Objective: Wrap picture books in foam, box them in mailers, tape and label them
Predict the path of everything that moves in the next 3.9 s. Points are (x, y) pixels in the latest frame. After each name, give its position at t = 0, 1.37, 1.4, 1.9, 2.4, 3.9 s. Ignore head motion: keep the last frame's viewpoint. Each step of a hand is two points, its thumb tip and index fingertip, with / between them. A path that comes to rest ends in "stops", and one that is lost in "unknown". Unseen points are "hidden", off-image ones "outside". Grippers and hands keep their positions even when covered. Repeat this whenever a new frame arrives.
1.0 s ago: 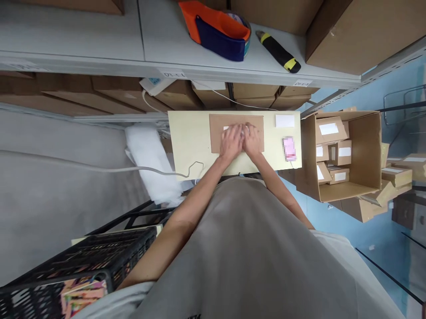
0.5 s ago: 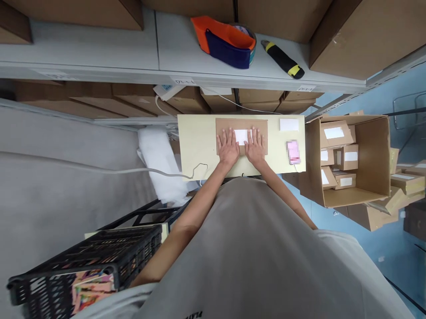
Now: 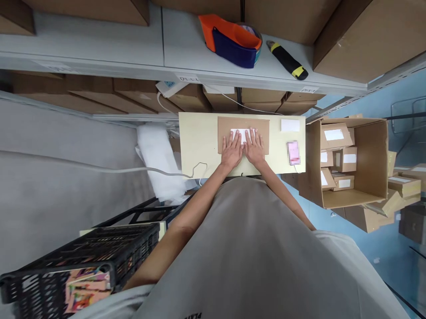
brown cardboard mailer box with white label: (243, 135) (243, 135) (243, 135) (239, 139) (182, 143) (349, 195)
left hand: (244, 146)/(242, 133) (225, 149)/(224, 148) (225, 150)/(225, 149) (222, 155)/(220, 150) unknown
right hand: (245, 142)/(246, 131) (268, 147)/(268, 140) (269, 148)/(268, 141) (261, 151)/(264, 143) (206, 154)/(215, 143) (360, 218)/(354, 213)

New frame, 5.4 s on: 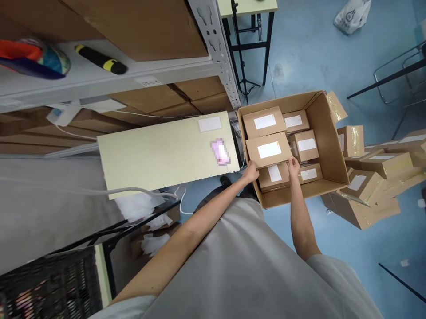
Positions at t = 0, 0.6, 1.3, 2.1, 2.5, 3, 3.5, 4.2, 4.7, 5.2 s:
small pink picture book: hidden hidden (4, 312) (4, 312) (4, 312) (3, 314) outside (49, 209) (60, 182) outside
left hand: (262, 172)/(259, 163) (226, 178)/(231, 172) outside/(14, 300) outside (5, 314)/(20, 310) (4, 314)/(13, 314) outside (9, 223)/(35, 205) (12, 197)/(58, 188) outside
right hand: (291, 155)/(289, 155) (244, 154)/(246, 151) outside/(2, 276) outside outside outside outside (51, 217)/(74, 209) (68, 186)/(92, 177) outside/(19, 184)

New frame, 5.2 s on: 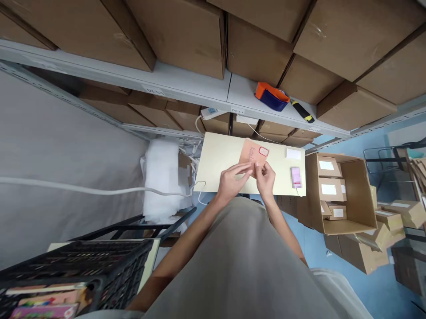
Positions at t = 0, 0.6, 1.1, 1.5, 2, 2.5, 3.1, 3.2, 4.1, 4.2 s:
small pink picture book: (254, 156) (240, 153) (258, 150) (255, 155) (263, 153) (253, 157) (260, 162) (261, 163) (273, 166) (278, 165)
left hand: (251, 170)/(251, 165) (236, 159)/(235, 158) (253, 157)/(247, 149) (254, 155)/(250, 158) (261, 164)/(258, 156) (250, 158)/(246, 159) (254, 161)/(249, 157) (255, 164)/(251, 161) (270, 167)/(263, 163) (272, 164)/(266, 165)
right hand: (254, 162)/(251, 163) (251, 158)/(256, 154) (264, 153)/(259, 155) (266, 155)/(260, 154) (268, 156)/(261, 156) (267, 158)/(263, 154) (270, 164)/(261, 163) (270, 166)/(262, 164) (285, 167)/(279, 166) (287, 167)/(282, 171)

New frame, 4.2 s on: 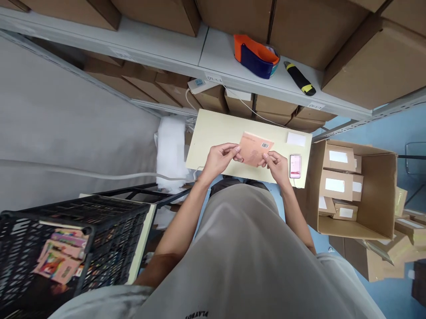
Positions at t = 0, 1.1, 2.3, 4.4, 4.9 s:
small pink picture book: (255, 150) (263, 148) (209, 128) stops
left hand: (242, 147)/(242, 149) (267, 151)/(268, 139) (203, 133)/(205, 126) unknown
right hand: (262, 154)/(261, 158) (265, 149)/(254, 149) (212, 129)/(216, 132) (152, 159)/(157, 153) (185, 131)/(184, 140)

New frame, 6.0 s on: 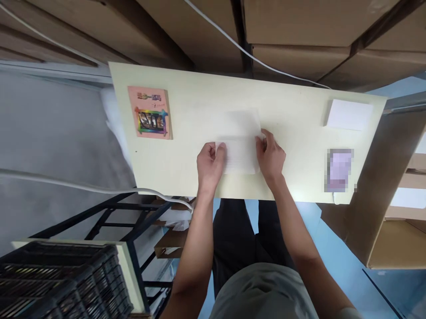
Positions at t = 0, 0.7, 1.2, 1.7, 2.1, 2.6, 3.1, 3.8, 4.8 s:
small pink picture book: (150, 113) (150, 113) (150, 113) (150, 113) (150, 113) (149, 116) (157, 116) (209, 138) (221, 138)
thin white foam sheet: (238, 142) (230, 145) (275, 136) (243, 144) (233, 141) stops
left hand: (221, 146)/(222, 153) (218, 148)/(215, 152) (267, 157)/(273, 148) (231, 144)/(217, 127) (203, 142)/(198, 128) (125, 130)/(124, 122) (146, 123)/(144, 130) (189, 144)/(192, 152) (189, 145)/(188, 146)
right hand: (259, 139)/(260, 134) (247, 143)/(246, 133) (283, 143)/(287, 129) (300, 141)/(305, 130) (250, 141)/(252, 123) (153, 133)/(153, 125) (150, 128)/(165, 111) (215, 142)/(222, 131) (232, 144)/(233, 133)

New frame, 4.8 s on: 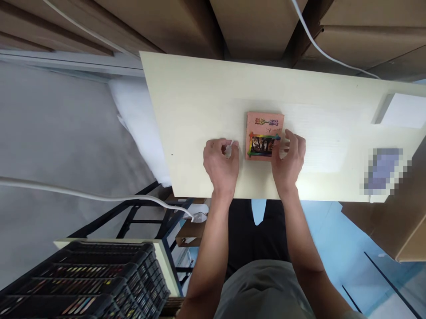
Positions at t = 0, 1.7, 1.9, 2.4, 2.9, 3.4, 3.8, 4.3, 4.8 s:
small pink picture book: (264, 136) (299, 135) (297, 134) (293, 134) (331, 127) (328, 132) (333, 137) (202, 120) (197, 112)
thin white foam sheet: (283, 138) (315, 137) (311, 135) (307, 135) (336, 127) (326, 133) (329, 137) (200, 120) (196, 110)
right hand: (279, 143)/(279, 130) (311, 131)/(313, 112) (310, 131)/(309, 114) (310, 142)/(303, 128) (341, 138)/(330, 128) (346, 138)/(340, 130) (345, 141)/(340, 133) (224, 127)/(222, 121) (212, 120)/(211, 113)

